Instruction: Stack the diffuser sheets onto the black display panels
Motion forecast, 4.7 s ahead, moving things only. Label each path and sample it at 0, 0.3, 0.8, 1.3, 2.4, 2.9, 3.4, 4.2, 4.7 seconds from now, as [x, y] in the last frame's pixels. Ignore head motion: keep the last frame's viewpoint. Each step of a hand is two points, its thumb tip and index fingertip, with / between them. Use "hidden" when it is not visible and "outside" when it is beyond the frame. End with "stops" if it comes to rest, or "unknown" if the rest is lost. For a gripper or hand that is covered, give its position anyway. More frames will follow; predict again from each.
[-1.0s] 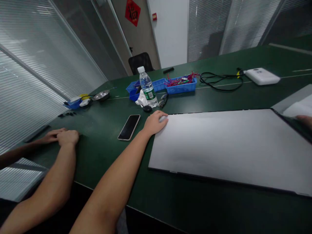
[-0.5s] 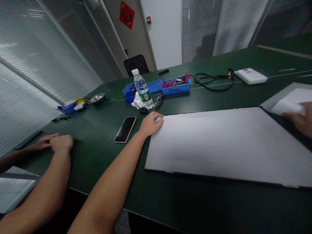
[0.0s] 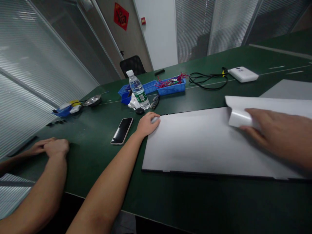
glossy white sheet: [273, 114] [267, 124] [264, 128] [239, 134] [215, 141] [212, 141] stops
translucent diffuser sheet: [290, 90] [290, 90] [290, 90] [290, 90] [290, 90] [290, 90] [290, 90] outside outside
right hand: [238, 133]/[241, 119] [229, 148]/[218, 130] [239, 139]/[228, 126] [254, 121]/[246, 121] [243, 133]/[234, 128] [247, 124]/[242, 114] [246, 125]/[240, 114] [271, 109]/[276, 104] [303, 96]/[299, 99]

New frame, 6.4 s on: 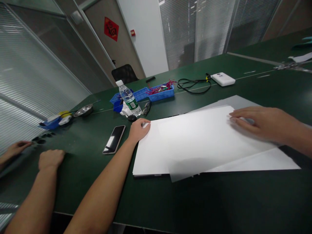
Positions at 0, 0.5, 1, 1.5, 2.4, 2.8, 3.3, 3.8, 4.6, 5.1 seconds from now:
translucent diffuser sheet: [214, 135] [205, 138] [201, 144] [199, 139] stops
left hand: [148, 125]/[150, 123] [148, 123]/[149, 122] [148, 125]/[150, 122] [145, 126]/[149, 122] [146, 124]/[149, 122] [147, 124]/[149, 123] [147, 123]/[148, 123] [146, 121]/[146, 124] [145, 120]/[145, 122] [146, 123]/[145, 129]
right hand: [233, 122]/[229, 120] [223, 134]/[217, 131] [228, 134]/[218, 130] [228, 130]/[218, 124] [229, 130]/[220, 122] [231, 148]/[212, 137] [233, 173]/[206, 149] [231, 169]/[205, 148] [235, 126]/[220, 114] [231, 119]/[233, 107]

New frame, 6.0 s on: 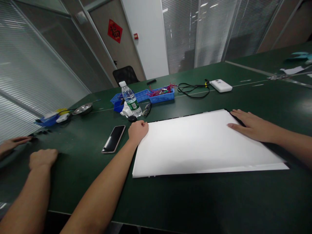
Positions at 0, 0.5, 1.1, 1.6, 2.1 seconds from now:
black display panel: [198, 142] [198, 142] [198, 142] [198, 142] [193, 148]
glossy white sheet: [198, 142] [198, 142] [198, 142] [198, 142] [193, 148]
translucent diffuser sheet: [198, 142] [198, 142] [198, 142] [198, 142] [193, 147]
right hand: [228, 124]/[229, 112] [228, 124]/[229, 112] [234, 120]/[231, 113] [237, 117]/[233, 114] [236, 120]/[233, 116]

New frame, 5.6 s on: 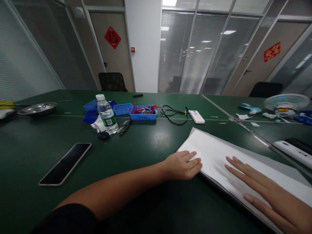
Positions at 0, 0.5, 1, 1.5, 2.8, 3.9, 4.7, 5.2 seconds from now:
black display panel: [244, 179] [243, 168] [237, 175] [229, 171] [169, 172] [160, 154] stops
gray diffuser sheet: hidden hidden [229, 175] [236, 166] [218, 140] [221, 140] [221, 152] [220, 148]
glossy white sheet: [244, 172] [244, 160] [251, 153] [256, 155] [250, 146] [254, 149] [249, 154] [255, 154]
translucent diffuser sheet: [246, 169] [246, 157] [253, 150] [257, 152] [248, 144] [250, 148] [243, 154] [246, 155]
left hand: [198, 170]/[199, 166] [207, 156]/[213, 155] [199, 166]/[200, 164] [199, 162]/[206, 157] [124, 210]/[140, 190] [128, 161]/[131, 158] stops
right hand: [246, 198]/[232, 170] [220, 166]/[212, 152] [218, 155]/[213, 144] [212, 154]/[209, 142] [216, 147]/[222, 140] [230, 151]/[232, 151] [207, 158]/[210, 148] [212, 157]/[213, 151]

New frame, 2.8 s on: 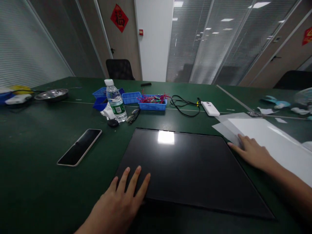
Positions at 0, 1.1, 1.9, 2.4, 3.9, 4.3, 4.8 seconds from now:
black display panel: [185, 166] [175, 146] stops
gray diffuser sheet: [234, 135] [238, 135] [239, 148] [238, 144] [189, 150] [183, 147] [183, 147]
glossy white sheet: [275, 144] [281, 148] [279, 153] [286, 154] [275, 147] stops
translucent diffuser sheet: [273, 142] [276, 146] [268, 153] [271, 153] [233, 133] stops
left hand: [134, 194]/[149, 177] [137, 149]/[140, 147] [137, 151]/[141, 146] [137, 150]/[140, 145] [138, 155]/[141, 143] [137, 167]/[145, 149] [138, 176]/[148, 155]
right hand: [232, 142]/[238, 135] [249, 147]/[250, 148] [221, 152]/[224, 142] [227, 152]/[228, 146] [202, 192]/[189, 175] [204, 181]/[194, 169] [203, 183]/[191, 170]

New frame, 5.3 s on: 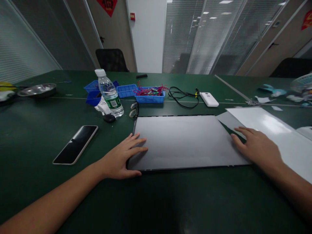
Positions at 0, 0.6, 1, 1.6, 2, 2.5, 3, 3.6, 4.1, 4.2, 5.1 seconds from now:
black display panel: [183, 141] [181, 141] [175, 141] [186, 147] [188, 148] [184, 147] stops
gray diffuser sheet: [183, 140] [181, 140] [175, 141] [186, 147] [188, 148] [184, 147] stops
glossy white sheet: [275, 135] [275, 135] [275, 135] [275, 135] [275, 135] [275, 135] [274, 135] [273, 136] [271, 135] [271, 135] [268, 136]
left hand: [138, 173]/[148, 150] [138, 160]/[146, 147] [132, 149]/[137, 141] [132, 159]/[141, 150] [134, 155]/[142, 148] [136, 150]/[142, 145] stops
right hand: [231, 135]/[233, 130] [227, 137]/[229, 134] [226, 138]/[226, 135] [230, 137]/[234, 134] [230, 137]/[234, 133] [239, 132]/[242, 129] unknown

